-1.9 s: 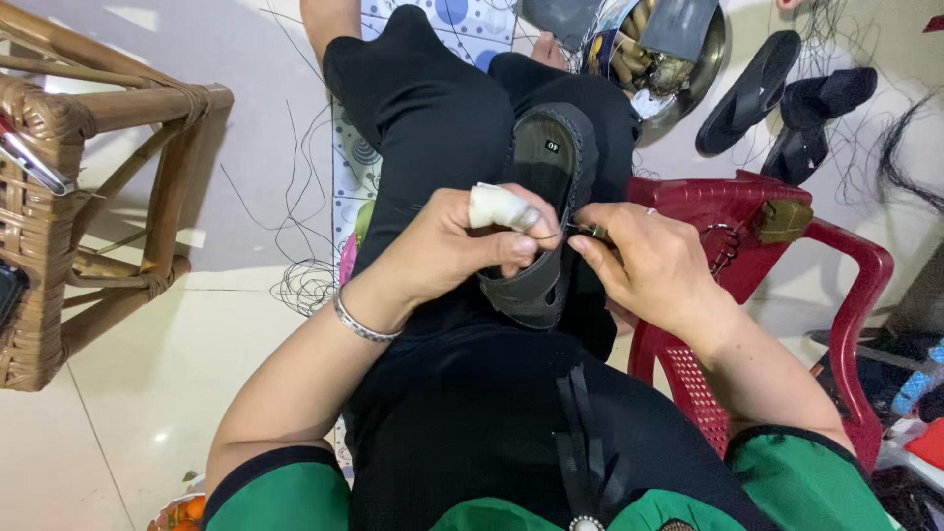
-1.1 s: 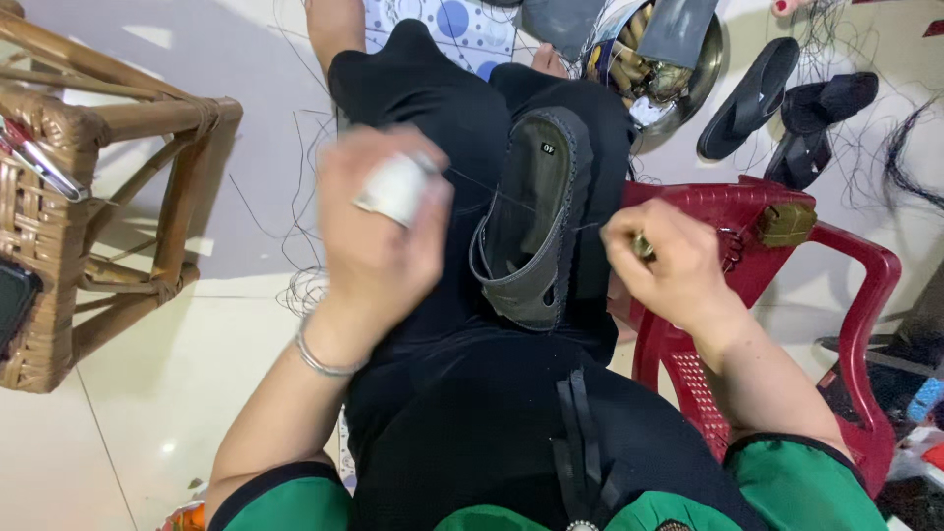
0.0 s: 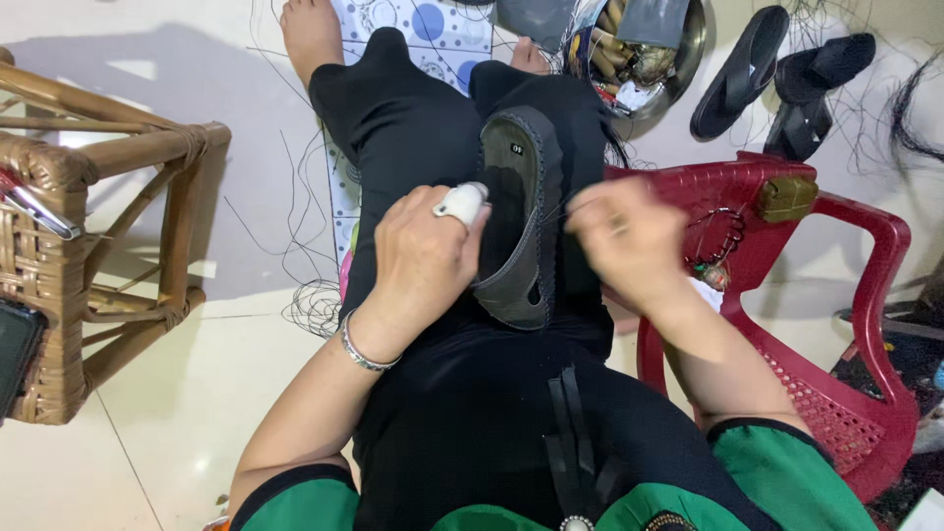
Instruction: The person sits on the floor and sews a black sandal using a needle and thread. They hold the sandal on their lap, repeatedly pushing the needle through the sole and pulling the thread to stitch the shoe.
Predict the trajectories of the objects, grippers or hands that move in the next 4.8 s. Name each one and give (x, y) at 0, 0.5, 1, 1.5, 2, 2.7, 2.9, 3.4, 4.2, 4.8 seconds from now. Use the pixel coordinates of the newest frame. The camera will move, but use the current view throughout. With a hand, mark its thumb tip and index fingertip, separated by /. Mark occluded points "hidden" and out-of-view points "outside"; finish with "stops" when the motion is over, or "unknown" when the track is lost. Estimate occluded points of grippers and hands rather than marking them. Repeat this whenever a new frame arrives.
sewing awl needle: (618, 226) hidden hidden hidden (605, 217) (562, 220) (573, 220) (623, 227) (690, 230) (587, 276)
black sewing thread: (509, 224) (425, 220) (432, 213) (444, 203) (403, 222) (403, 222) (509, 213) (529, 224) (498, 201) (506, 214)
left hand: (486, 206)/(460, 240) (286, 125)/(326, 158) (189, 8)/(269, 76) (232, 93)/(217, 94) (544, 270)/(493, 279) (522, 259)/(492, 268) (486, 233)/(493, 223) (507, 226)/(517, 195) (443, 184)/(447, 164) (472, 221)/(479, 200)
right hand: (580, 205)/(574, 200) (814, 149)/(789, 127) (650, 240)/(606, 255) (684, 168)/(688, 118) (597, 232)/(562, 219) (558, 233)/(552, 201) (564, 232)/(562, 198) (623, 235)/(581, 186) (635, 249)/(631, 249) (585, 272)/(593, 274)

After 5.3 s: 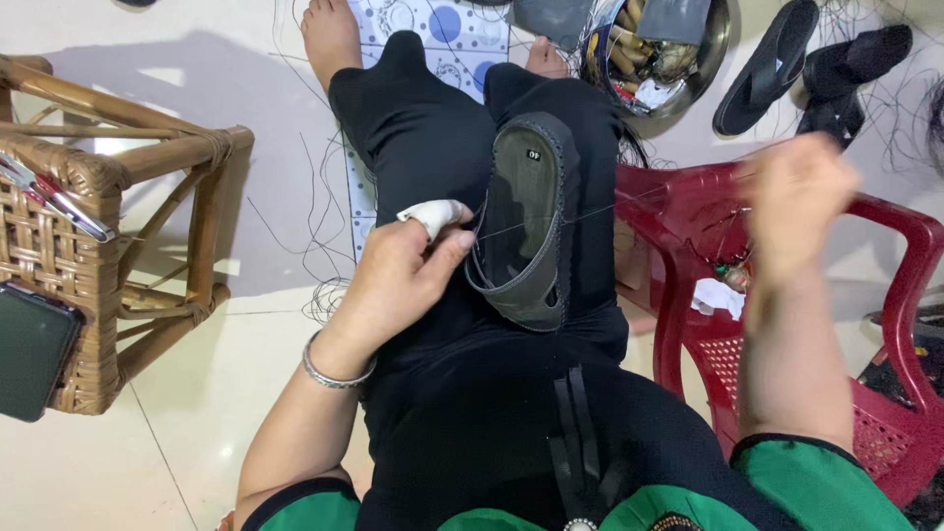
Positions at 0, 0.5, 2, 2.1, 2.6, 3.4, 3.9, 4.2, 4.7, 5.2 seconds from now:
black slide sandal: (527, 221) (527, 221) (533, 210) (533, 210) (529, 220) (568, 222) (574, 221) (569, 222) (524, 212) (529, 219)
sewing awl needle: (690, 237) (761, 202) (620, 221) (624, 223) (589, 222) (677, 226) (683, 252) (686, 266) (658, 260) (678, 225)
black sewing thread: (543, 221) (510, 233) (453, 193) (453, 193) (543, 221) (592, 206) (591, 218) stops
left hand: (467, 240)/(469, 219) (454, 257)/(479, 268) (562, 281)/(507, 272) (562, 283)/(517, 277) (530, 232)/(517, 219) (521, 225)/(528, 183) (523, 226)/(529, 191) (514, 220)/(517, 187) (540, 262)/(521, 261) (497, 207)/(494, 200)
right hand: (785, 149)/(767, 163) (752, 171)/(761, 152) (625, 244)/(578, 215) (630, 240)/(576, 214) (574, 237)/(571, 195) (674, 231)/(637, 203) (692, 231)/(652, 194) (670, 265)/(651, 231) (624, 262)/(617, 255) (640, 229)/(635, 242)

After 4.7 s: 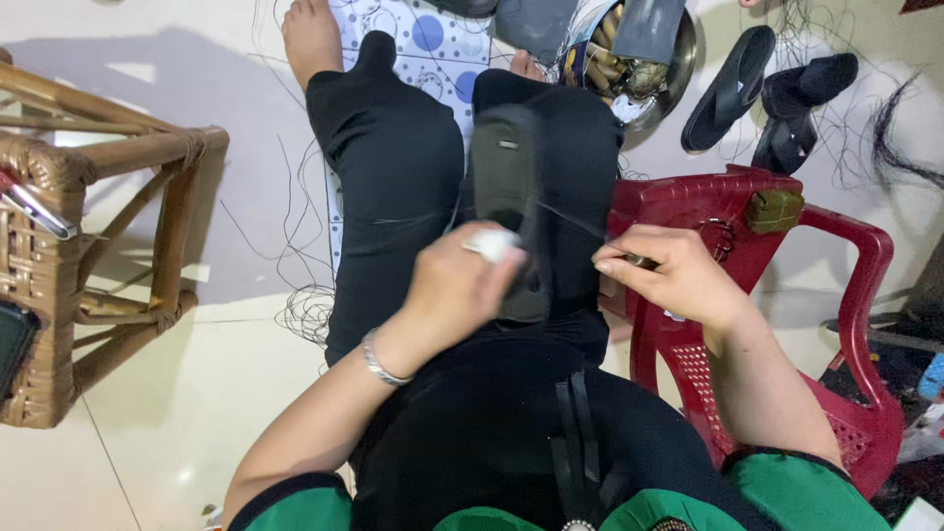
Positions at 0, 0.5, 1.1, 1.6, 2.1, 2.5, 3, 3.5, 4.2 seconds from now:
black slide sandal: (510, 211) (512, 218) (512, 219) (512, 226) (507, 232) (504, 233) (501, 235) (505, 234) (507, 213)
sewing awl needle: (637, 261) (657, 226) (632, 247) (650, 238) (622, 288) (607, 293) (640, 266) (617, 290) (618, 278)
black sewing thread: (568, 218) (573, 221) (552, 237) (554, 236) (543, 267) (537, 267) (547, 252) (545, 254) (552, 273)
left hand: (525, 261)/(507, 259) (484, 205)/(481, 198) (477, 210)/(471, 194) (479, 211)/(473, 199) (475, 215)/(470, 203) (476, 221)/(470, 206) (469, 235)/(460, 215) (467, 237)/(458, 215) (463, 201)/(453, 174)
right hand: (604, 263)/(598, 256) (622, 229)/(617, 241) (586, 236)/(582, 244) (615, 254)/(609, 241) (569, 287)/(569, 285) (560, 288)/(553, 287) (579, 273)/(574, 262) (566, 311)/(567, 266) (574, 275)/(570, 275)

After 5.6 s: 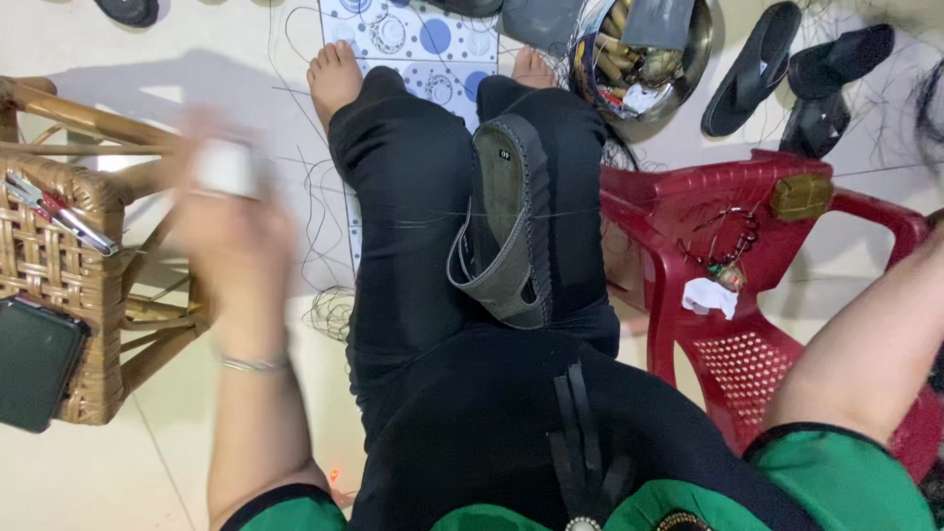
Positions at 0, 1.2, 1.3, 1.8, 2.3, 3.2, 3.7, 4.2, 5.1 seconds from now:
sewing awl needle: hidden (608, 220) (609, 224) (690, 169) (584, 213) (547, 220) (556, 225) (634, 221) (608, 223)
black sewing thread: (428, 218) (486, 194) (473, 209) (396, 203) (428, 209) (410, 201) (521, 221) (556, 229) (560, 253)
left hand: (261, 191)/(234, 135) (367, 127)/(425, 172) (372, 102)/(419, 158) (278, 111)/(250, 114) (526, 260)/(476, 278) (503, 257)/(479, 264) (510, 235)/(506, 232) (259, 160)/(224, 133) (551, 292)/(542, 271)

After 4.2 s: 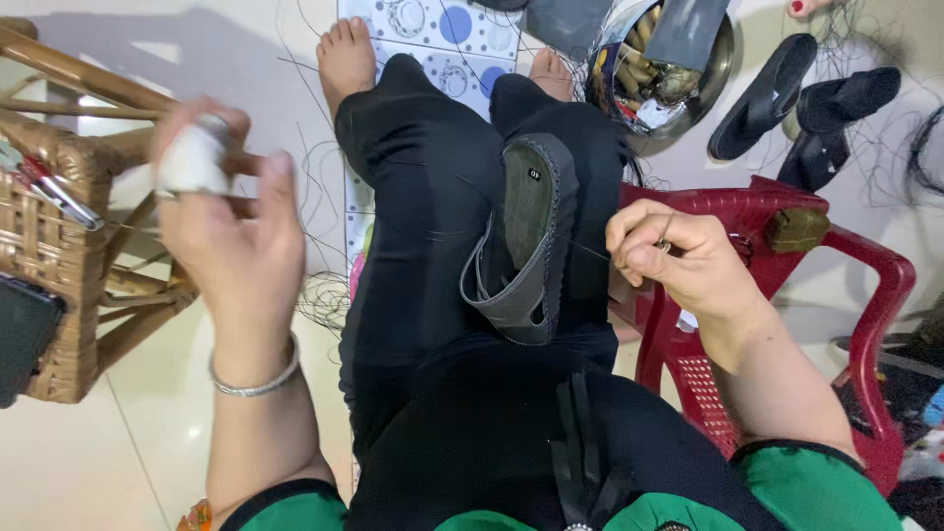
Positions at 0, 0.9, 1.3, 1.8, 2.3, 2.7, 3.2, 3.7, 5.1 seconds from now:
black slide sandal: (528, 239) (538, 222) (535, 222) (536, 221) (535, 244) stops
sewing awl needle: (662, 246) (628, 241) (617, 239) (596, 245) (652, 246) (702, 248) (703, 250) (705, 253) (582, 233)
black sewing thread: (583, 248) (579, 268) (590, 240) (588, 242) (664, 195) (589, 244) (460, 247) hidden (530, 230)
left hand: (280, 152)/(245, 121) (565, 307)/(558, 284) (569, 301)/(569, 275) (567, 300)/(561, 299) (509, 252)/(514, 211) (520, 270)/(551, 266) outside (507, 249)/(517, 235) (525, 254)/(505, 269)
right hand: (634, 256)/(622, 259) (595, 283)/(585, 280) (595, 230)/(607, 235) (595, 228)/(595, 230) (831, 159)/(826, 160) (677, 225)/(684, 186) (662, 220)/(628, 271) (642, 252)/(624, 211) (569, 241)/(568, 207)

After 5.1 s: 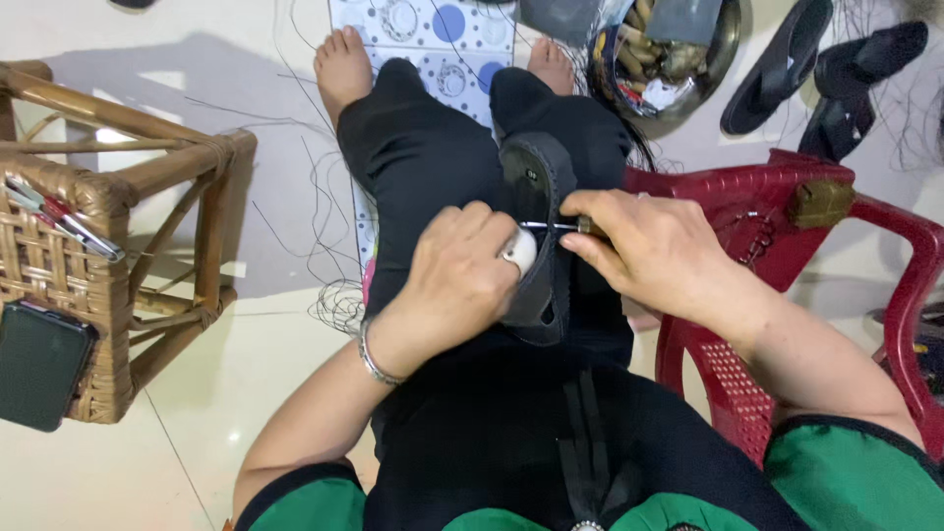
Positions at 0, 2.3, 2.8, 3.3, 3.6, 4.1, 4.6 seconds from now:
sewing awl needle: (581, 226) hidden (636, 252) (675, 206) (711, 165) (628, 210) (554, 209)
black sewing thread: (528, 226) (511, 237) (350, 149) (600, 191) (440, 208) (527, 221) (530, 217)
left hand: (523, 252)/(504, 268) (452, 275)/(427, 282) (223, 81)/(296, 33) (405, 141)/(373, 118) (260, 177)/(304, 188) (503, 216)/(485, 141) (545, 236)/(538, 131)
right hand: (568, 235)/(565, 200) outside/(921, 92) (600, 248)/(589, 239) (695, 133)/(656, 173) (667, 196)/(664, 128) (617, 228)/(578, 205) (567, 220)/(571, 191)

